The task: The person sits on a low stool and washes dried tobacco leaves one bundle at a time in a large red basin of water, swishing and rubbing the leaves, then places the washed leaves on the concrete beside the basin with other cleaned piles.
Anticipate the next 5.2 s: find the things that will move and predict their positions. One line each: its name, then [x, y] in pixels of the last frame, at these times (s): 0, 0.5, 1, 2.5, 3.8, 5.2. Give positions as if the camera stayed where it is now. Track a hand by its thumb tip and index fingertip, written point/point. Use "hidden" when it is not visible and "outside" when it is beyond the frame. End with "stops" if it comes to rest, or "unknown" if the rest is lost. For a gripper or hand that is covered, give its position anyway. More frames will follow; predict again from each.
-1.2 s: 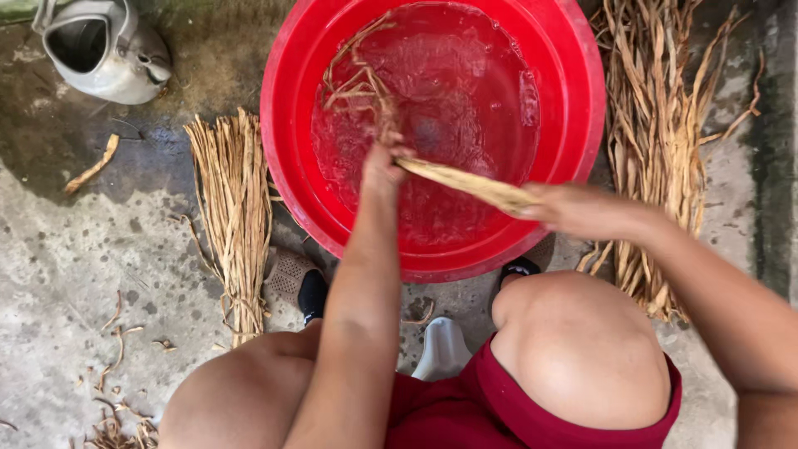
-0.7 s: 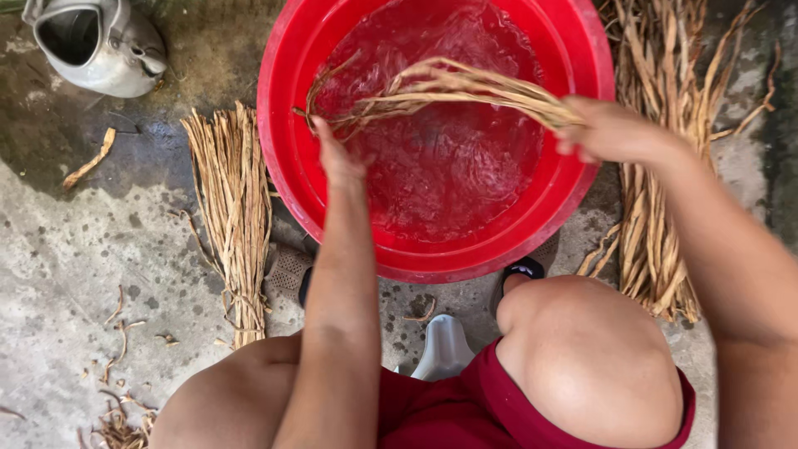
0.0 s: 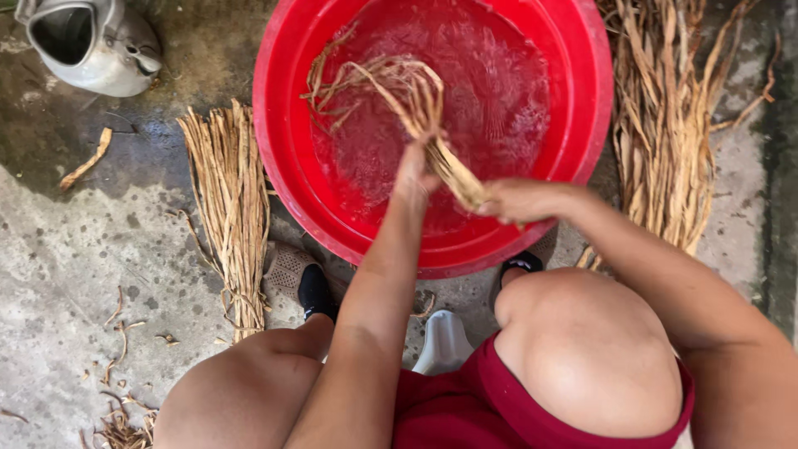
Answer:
small bundle of dried tobacco leaves: [424, 122] [534, 116] [661, 201] hidden hidden hidden
small bundle of dried tobacco leaves: hidden hidden hidden [241, 195] [117, 206] hidden
left hand: [434, 124]/[445, 117] [365, 19]/[390, 33] [532, 2]/[526, 2] [251, 247]/[222, 237] [142, 276]/[130, 280] unknown
right hand: [476, 209]/[464, 209] [714, 210]/[709, 212] [666, 274]/[664, 275] [427, 195]/[383, 143] [470, 193]/[446, 149] [477, 83]/[502, 21]

